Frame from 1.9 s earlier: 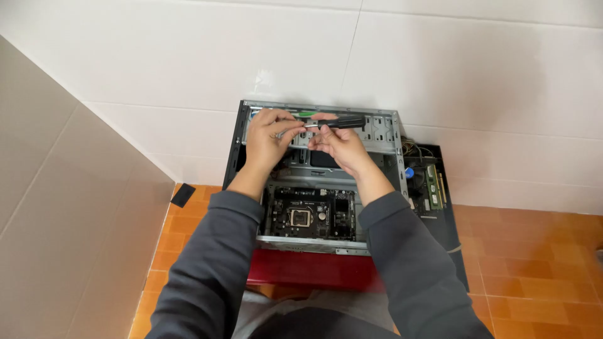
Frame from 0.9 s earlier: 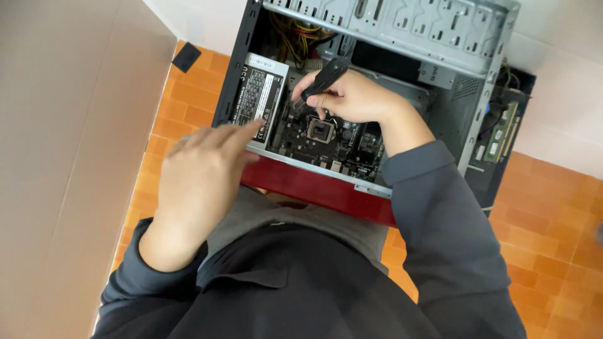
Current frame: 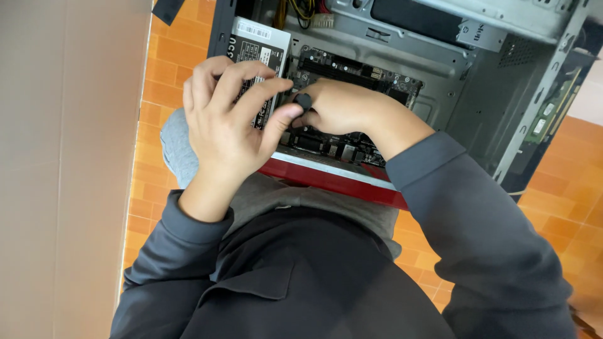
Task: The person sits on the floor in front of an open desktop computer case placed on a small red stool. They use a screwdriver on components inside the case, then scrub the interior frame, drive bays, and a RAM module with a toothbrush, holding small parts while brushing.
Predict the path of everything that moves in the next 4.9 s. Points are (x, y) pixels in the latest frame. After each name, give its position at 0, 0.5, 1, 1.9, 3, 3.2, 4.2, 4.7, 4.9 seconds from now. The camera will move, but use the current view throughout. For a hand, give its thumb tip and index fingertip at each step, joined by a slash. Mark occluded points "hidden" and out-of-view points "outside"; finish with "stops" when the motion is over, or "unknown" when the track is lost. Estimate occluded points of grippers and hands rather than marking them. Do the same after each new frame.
black-handled screwdriver: (301, 104) (298, 106) (296, 104) (289, 108) (289, 97) (291, 97) (296, 100) (301, 92) (302, 92)
left hand: (298, 102)/(285, 81) (301, 104)/(291, 98) (300, 103)/(293, 93) (290, 128)/(281, 105) (286, 124)/(291, 111) (295, 129)/(293, 102) (292, 126)/(293, 103) (284, 113)/(292, 103) (283, 114)/(292, 104)
right hand: (296, 124)/(296, 126) (302, 116)/(310, 123) (309, 119)/(310, 125) (296, 110)/(302, 110) (290, 122)/(301, 113) (284, 119)/(293, 107) (285, 124)/(287, 98) (290, 125)/(285, 91) (288, 117)/(291, 97)

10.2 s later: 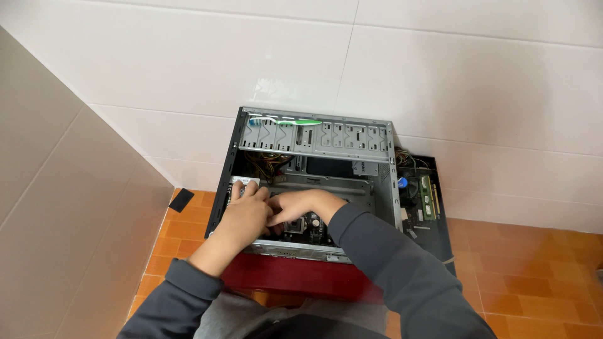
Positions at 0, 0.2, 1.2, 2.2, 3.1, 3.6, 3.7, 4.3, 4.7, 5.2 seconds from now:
black-handled screwdriver: (270, 213) (269, 213) (273, 215) (272, 228) (281, 213) (275, 213) (273, 212) (265, 220) stops
left hand: (267, 229)/(265, 218) (269, 231)/(263, 217) (269, 230)/(264, 217) (262, 231)/(262, 224) (235, 214)/(250, 220) (237, 210)/(247, 216) stops
right hand: (262, 224)/(269, 227) (261, 224)/(269, 227) (263, 231)/(271, 234) (282, 237)/(285, 236) (275, 222)/(278, 215) (274, 220)/(275, 210) (275, 218)/(274, 209) (271, 224)/(271, 217) stops

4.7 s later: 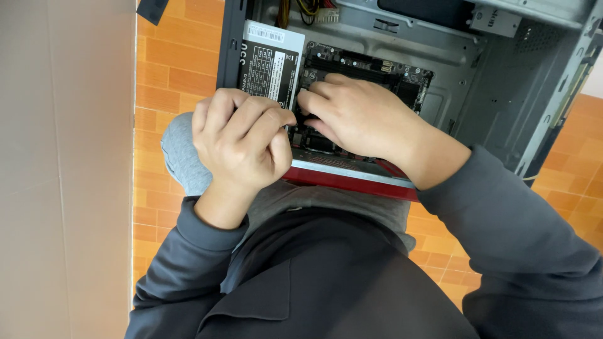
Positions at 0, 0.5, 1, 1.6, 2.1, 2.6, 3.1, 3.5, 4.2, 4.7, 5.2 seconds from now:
black-handled screwdriver: (301, 113) (301, 114) (299, 125) (302, 126) (307, 123) (306, 118) (301, 100) (307, 118) (305, 114) (305, 115) (305, 108)
left hand: (269, 117)/(288, 123) (270, 117)/(287, 124) (270, 118)/(286, 124) (278, 116)/(289, 116) (282, 111)/(295, 112) (280, 110)/(299, 111) (278, 107)/(299, 107) (278, 109)/(297, 109) stops
right hand: (313, 122)/(312, 111) (310, 123)/(309, 110) (305, 132)/(307, 119) (304, 127)/(306, 117) (308, 138)/(327, 134) (305, 137)/(317, 119) (298, 123)/(317, 116) (308, 148)/(324, 131) (303, 139)/(324, 135) (308, 137)/(324, 138) (305, 128)/(311, 121)

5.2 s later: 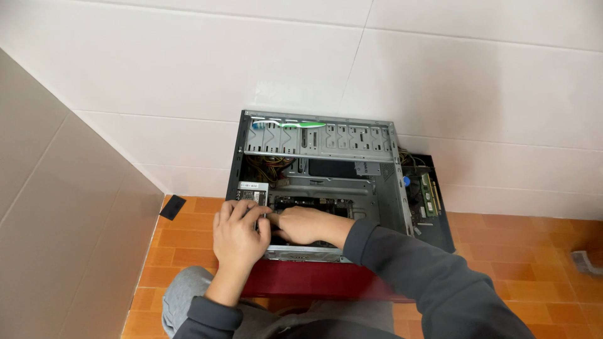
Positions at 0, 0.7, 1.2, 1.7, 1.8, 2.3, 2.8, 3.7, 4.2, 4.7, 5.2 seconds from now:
black-handled screwdriver: (274, 218) (317, 194) (454, 252) (428, 273) (429, 273) (427, 271) (428, 271) (425, 266) (416, 269) (418, 268) (430, 267)
green and white toothbrush: (289, 124) (289, 124) (289, 124) (289, 124) (289, 124) (289, 124) (296, 136) (304, 124) (308, 126) (301, 131) (294, 136)
left hand: (259, 217)/(268, 215) (261, 218)/(268, 213) (340, 173)/(346, 161) (304, 137)/(310, 129) (296, 136)/(300, 129) (283, 138)/(284, 120) (286, 136)/(286, 135) (285, 127)/(287, 129) (291, 127)/(292, 128) (271, 132)/(262, 147) (282, 129)/(279, 136)
right hand: (277, 233)/(281, 230) (314, 198)/(307, 193) (461, 262)/(458, 247) (435, 284)/(433, 269) (433, 284)/(431, 267) (432, 284)/(429, 266) (450, 229)/(447, 227) (427, 266)/(426, 264) (410, 272)/(413, 266) (413, 270)/(412, 264) (433, 275)/(434, 266)

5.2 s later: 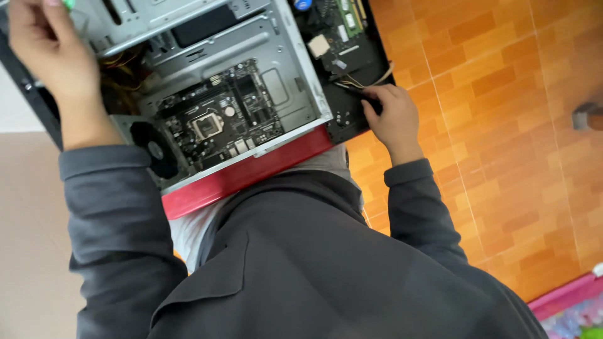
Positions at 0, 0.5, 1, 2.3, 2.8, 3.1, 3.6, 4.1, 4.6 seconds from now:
green and white toothbrush: (68, 5) outside outside outside outside outside outside outside outside
left hand: outside/(56, 12) outside outside/(72, 6) outside/(72, 8) outside/(78, 1) (70, 2)/outside outside outside outside
right hand: (365, 103)/(365, 92) (347, 46)/(369, 26) (375, 27)/(362, 21) (319, 70)/(319, 42) (310, 53)/(312, 54) (311, 49)/(316, 53) (315, 35)/(310, 43) (310, 35)/(310, 56) outside

